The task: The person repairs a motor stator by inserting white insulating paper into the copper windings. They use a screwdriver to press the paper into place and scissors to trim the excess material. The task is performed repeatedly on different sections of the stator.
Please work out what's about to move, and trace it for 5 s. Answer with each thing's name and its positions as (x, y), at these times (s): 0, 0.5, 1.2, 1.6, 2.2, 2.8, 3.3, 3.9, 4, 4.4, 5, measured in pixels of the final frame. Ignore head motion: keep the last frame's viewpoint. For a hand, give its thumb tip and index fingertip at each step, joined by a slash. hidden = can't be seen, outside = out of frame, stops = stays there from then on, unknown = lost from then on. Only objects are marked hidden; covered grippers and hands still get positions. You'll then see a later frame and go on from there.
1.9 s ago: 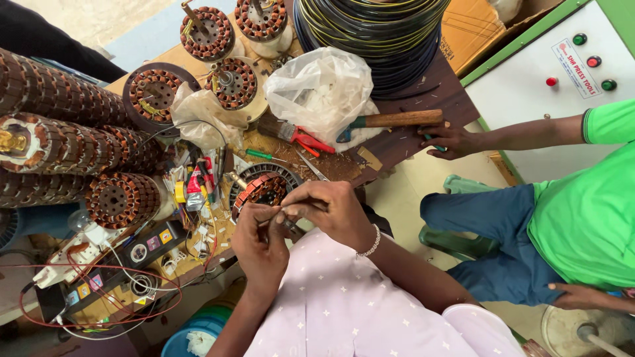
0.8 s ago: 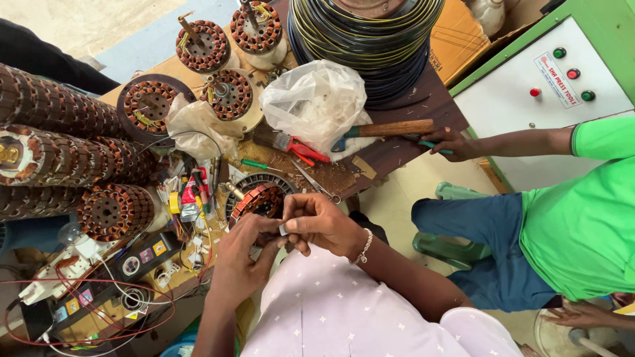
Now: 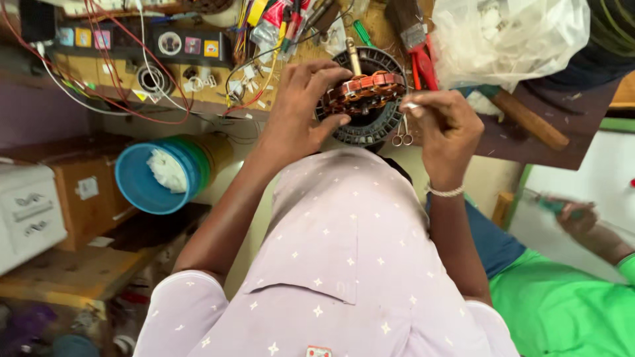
copper-wound stator with shaft: (363, 91) (361, 90) (358, 92) (356, 89) (363, 84) (362, 79) (358, 82) (358, 80) (357, 80) (360, 77) (364, 77)
small white insulating paper piece: (411, 105) (376, 95) (373, 96) (368, 94) (372, 88) (367, 85) (362, 86) (366, 83) (365, 83) (368, 82) (373, 84)
left hand: (348, 119)/(347, 69) (369, 105)/(371, 72) (368, 106)/(372, 78) (367, 104)/(368, 74) (366, 95)/(369, 75) (364, 93)/(365, 63) (363, 95)/(363, 69) (366, 91)/(367, 68) (366, 93)/(368, 67) (367, 87)/(371, 62) (370, 93)/(376, 64)
right hand: (409, 107)/(417, 100) (390, 91)/(386, 91) (387, 96)/(381, 91) (381, 95)/(375, 90) (381, 91)/(383, 85) (377, 91)/(372, 85) (376, 95)/(367, 87) (371, 89)/(364, 81) (372, 95)/(364, 82) (379, 86)/(378, 78) (383, 83)/(380, 77)

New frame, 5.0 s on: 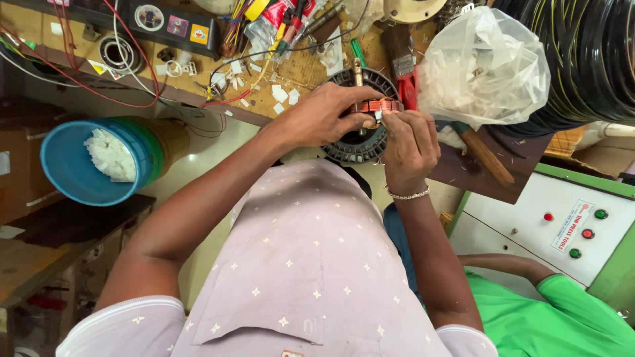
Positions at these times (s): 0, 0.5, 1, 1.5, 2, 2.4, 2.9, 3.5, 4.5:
copper-wound stator with shaft: (373, 107) (365, 116) (360, 111) (358, 108) (359, 104) (358, 109) (359, 108) (357, 98) (372, 102)
small white insulating paper piece: (378, 115) (374, 123) (367, 118) (361, 114) (364, 112) (369, 117) (367, 115) (365, 106) hidden
left hand: (372, 122)/(382, 94) (370, 139)/(375, 89) (362, 123)/(355, 90) (355, 114)/(348, 87) (360, 115)/(356, 84) (361, 117)/(358, 98) (360, 117)/(360, 94) (359, 109)/(350, 84) (363, 121)/(373, 89)
right hand: (388, 116)/(388, 110) (374, 130)/(386, 97) (365, 121)/(372, 95) (362, 115)/(367, 91) (365, 113)/(369, 84) (375, 121)/(369, 87) (371, 123)/(370, 89) (362, 110)/(370, 83) (387, 116)/(385, 109)

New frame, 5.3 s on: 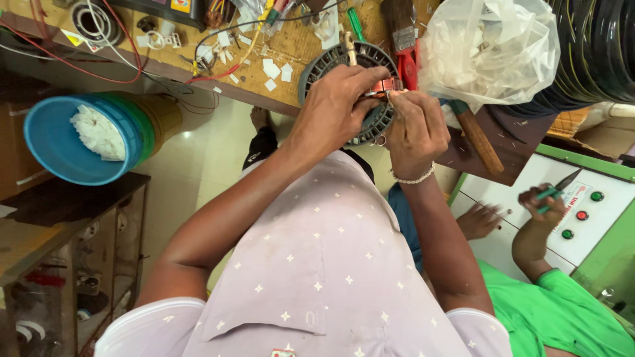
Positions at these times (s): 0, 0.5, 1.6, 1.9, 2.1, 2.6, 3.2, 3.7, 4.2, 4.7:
copper-wound stator with shaft: (381, 87) (380, 83) (369, 112) (371, 110) (369, 104) (375, 88) (376, 92) (376, 87) (378, 101) (370, 115)
left hand: (377, 100)/(386, 68) (376, 98)/(390, 66) (375, 124)/(369, 95) (375, 129)/(372, 94) (375, 116)/(374, 86) (374, 94)/(370, 70) (370, 101)/(377, 67) (375, 103)/(383, 63) (367, 111)/(379, 81) (374, 127)/(376, 98)
right hand: (397, 96)/(396, 92) (396, 94)/(401, 83) (372, 120)/(388, 91) (374, 119)/(392, 88) (374, 118)/(390, 86) (380, 97)/(391, 72) (381, 101)/(405, 78) (394, 112)/(393, 94) (390, 109)/(412, 87) (380, 122)/(391, 95)

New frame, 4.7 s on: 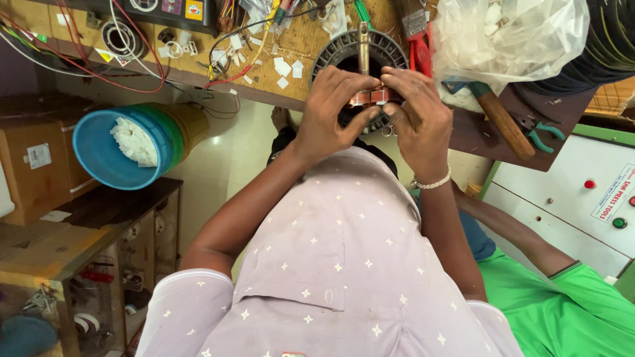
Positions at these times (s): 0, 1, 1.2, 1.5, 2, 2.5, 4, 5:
copper-wound stator with shaft: (369, 97) (372, 105) (370, 99) (365, 78) (358, 76) (369, 79) (372, 84) (369, 91)
green-handled screwdriver: (362, 12) (362, 12) (362, 12) (362, 12) (477, 10) (444, 66) (436, 90) (465, 64)
left hand: (375, 109)/(372, 80) (377, 117)/(369, 90) (370, 114)/(370, 83) (362, 92)/(367, 57) (362, 90)/(360, 57) (374, 95)/(377, 61) (375, 99)/(380, 67) (369, 108)/(373, 75)
right hand: (379, 103)/(388, 75) (408, 101)/(419, 67) (416, 44)/(413, 31) (366, 15)/outside (489, 14)/outside (439, 64)/(502, 24) (429, 86)/(440, 65) (454, 60)/(455, 44)

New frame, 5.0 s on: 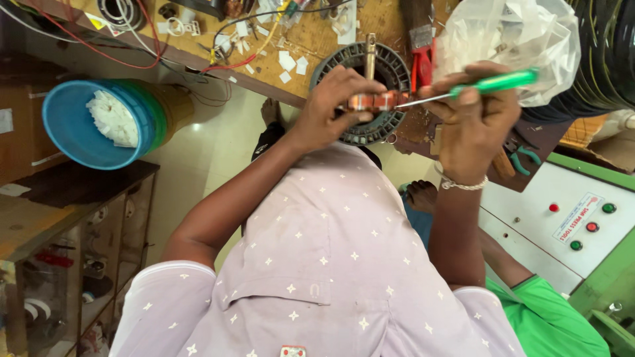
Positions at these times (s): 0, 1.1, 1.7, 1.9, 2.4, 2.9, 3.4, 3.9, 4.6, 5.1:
copper-wound stator with shaft: (373, 101) (383, 86) (383, 86) (387, 86) (382, 89) (385, 89) (379, 87) (384, 85) stops
small white insulating paper piece: (285, 77) (285, 77) (285, 77) (285, 77) (285, 77) (285, 77) (285, 77) (285, 77) (283, 99) (275, 57)
green-handled screwdriver: (471, 88) (449, 102) (459, 87) (444, 112) (427, 69) (375, 26) stops
left hand: (372, 118)/(381, 86) (383, 104)/(389, 75) (386, 104)/(397, 68) (382, 99)/(401, 70) (381, 100)/(388, 73) (382, 100)/(389, 69) (380, 98)/(387, 70) (274, 107)/(271, 97) (276, 107)/(282, 97) (270, 55)/(272, 49)
right hand: (463, 83)/(465, 68) (445, 93)/(461, 71) (442, 81)/(453, 66) (426, 98)/(440, 86) (420, 74)/(426, 63) (410, 97)/(397, 75) (391, 98)/(387, 62) (413, 103)/(395, 95) (415, 117)/(411, 114) (377, 156)/(398, 134)

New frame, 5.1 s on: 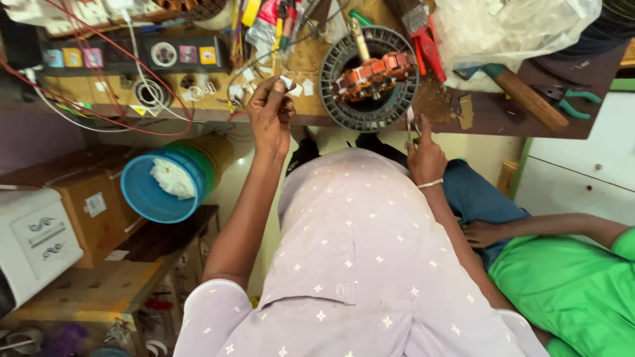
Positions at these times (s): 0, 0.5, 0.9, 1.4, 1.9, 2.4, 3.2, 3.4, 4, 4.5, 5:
small white insulating paper piece: (286, 83) (395, 88) (403, 92) (400, 88) (396, 73) (412, 102) (401, 81) (402, 78) (365, 83) (357, 119) (380, 136)
steel scissors: (412, 127) (446, 136) (415, 140) (413, 130) (427, 126) (476, 105) (407, 143) (408, 138) (434, 118) (394, 134) hidden
left hand: (280, 83)/(281, 77) (386, 86)/(389, 77) (399, 89)/(400, 84) (395, 84)/(397, 79) (386, 74)/(385, 65) (402, 98)/(409, 87) (393, 77)/(397, 80) (394, 76)/(398, 79) (357, 92)/(363, 83) (351, 125)/(345, 122) (374, 136)/(374, 129)
right hand: (410, 145)/(425, 117) (419, 189)/(413, 159) (408, 203)/(392, 172) (412, 193)/(399, 166) (421, 179)/(411, 163) (426, 158)/(417, 129) (400, 199)/(385, 170) (402, 195)/(390, 172) (427, 147)/(435, 128) (437, 105)/(436, 89) (388, 144)/(388, 130)

